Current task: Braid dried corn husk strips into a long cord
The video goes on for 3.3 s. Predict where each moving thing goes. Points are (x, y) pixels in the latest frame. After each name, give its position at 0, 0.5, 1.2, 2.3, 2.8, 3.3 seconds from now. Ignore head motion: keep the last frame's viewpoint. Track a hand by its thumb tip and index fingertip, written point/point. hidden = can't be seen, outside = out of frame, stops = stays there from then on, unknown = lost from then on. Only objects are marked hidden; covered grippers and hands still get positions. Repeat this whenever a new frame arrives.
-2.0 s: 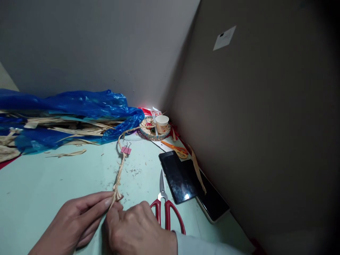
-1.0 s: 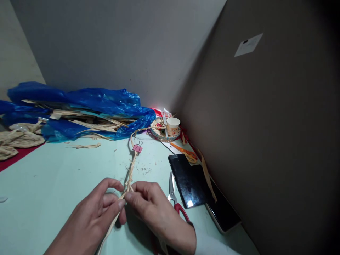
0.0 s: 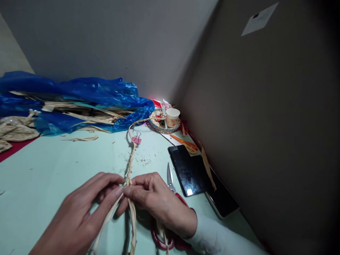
left hand: (124, 187)/(124, 190) (129, 188)/(124, 199) (127, 188)/(128, 191) unknown
right hand: (121, 190)/(125, 215) (125, 194)/(132, 213) (120, 203)/(126, 211) (125, 190)/(126, 208) (122, 191)/(119, 208) (130, 203)/(136, 211)

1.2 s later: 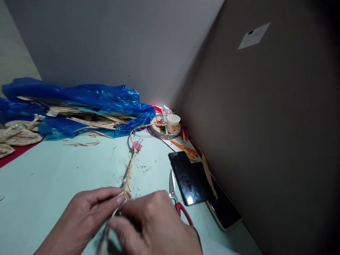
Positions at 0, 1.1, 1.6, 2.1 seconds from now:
right hand: (120, 211)/(125, 220) (125, 198)/(126, 217) (122, 199)/(119, 217) (131, 211)/(136, 220)

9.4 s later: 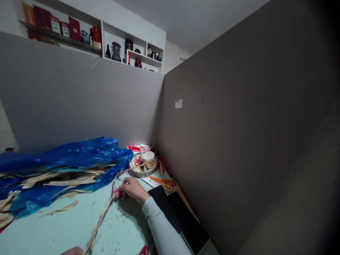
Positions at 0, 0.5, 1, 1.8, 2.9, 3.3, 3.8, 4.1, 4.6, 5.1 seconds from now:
braided corn husk cord: hidden hidden (104, 196) (121, 162) (118, 162) (116, 161) (116, 161) (109, 162) (108, 163) (111, 161)
pink binder clip: (117, 192) (118, 187) (125, 175) (117, 192) (117, 191) (115, 195) (118, 196) (113, 194) (112, 197) (117, 196)
right hand: (120, 189)/(122, 189) (118, 183)/(122, 184) (127, 171)/(132, 169) (117, 187)/(126, 187) (117, 189)/(123, 184) (119, 190)/(116, 196) (120, 191)/(120, 193) (117, 189)/(113, 189) (115, 193)/(112, 194) (147, 173)/(145, 169)

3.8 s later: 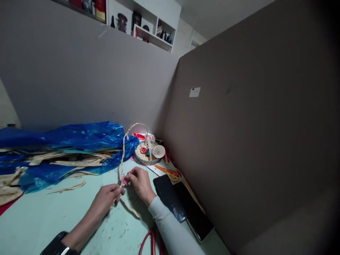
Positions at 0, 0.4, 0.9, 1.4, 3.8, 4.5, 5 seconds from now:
braided corn husk cord: (124, 147) (116, 146) (116, 148) (118, 146) hidden (117, 151) (120, 149)
long corn husk strip: (191, 191) (191, 191) (191, 191) hidden (178, 177) (143, 214) (143, 214)
left hand: (124, 188)/(124, 193) (123, 185)/(121, 193) (124, 188)/(117, 197) (122, 189)/(121, 197) unknown
right hand: (127, 176)/(127, 178) (125, 174)/(121, 173) (122, 177)/(119, 177) (153, 161)/(151, 157) (177, 170)/(174, 172) (129, 181)/(131, 195) (130, 190)/(132, 193)

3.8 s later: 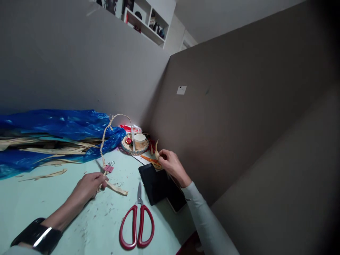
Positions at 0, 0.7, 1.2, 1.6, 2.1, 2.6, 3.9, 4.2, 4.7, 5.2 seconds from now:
long corn husk strip: (162, 162) (130, 188) (129, 192) (127, 199) (125, 202) (125, 205) (109, 209) (107, 205) (105, 204) (112, 204)
right hand: (161, 158)/(158, 160) (117, 165)/(118, 179) (116, 175)/(118, 178) (110, 176)/(109, 186) (103, 181)/(101, 192) (106, 178)/(105, 191) (117, 179)/(116, 179) (105, 177)/(102, 179) (104, 178)/(106, 184) (103, 176)/(105, 182)

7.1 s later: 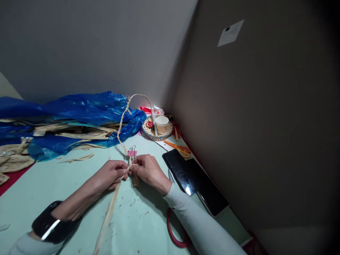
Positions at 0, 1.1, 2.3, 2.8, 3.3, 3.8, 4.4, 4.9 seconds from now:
long corn husk strip: (110, 211) (102, 212) (105, 222) (131, 209) (148, 210) (144, 218) (150, 204) (158, 209)
left hand: (134, 172)/(127, 176) (130, 171)/(125, 176) (129, 175)/(125, 187) (130, 171)/(126, 181) (132, 169)/(129, 174) (129, 170)/(120, 178) (129, 169)/(125, 177) (129, 171)/(126, 180)
right hand: (133, 169)/(131, 173) (124, 171)/(129, 177) (132, 170)/(133, 180) (127, 167)/(126, 175) (131, 171)/(128, 178) (130, 174)/(130, 178) (129, 166)/(133, 176) (128, 169)/(132, 179)

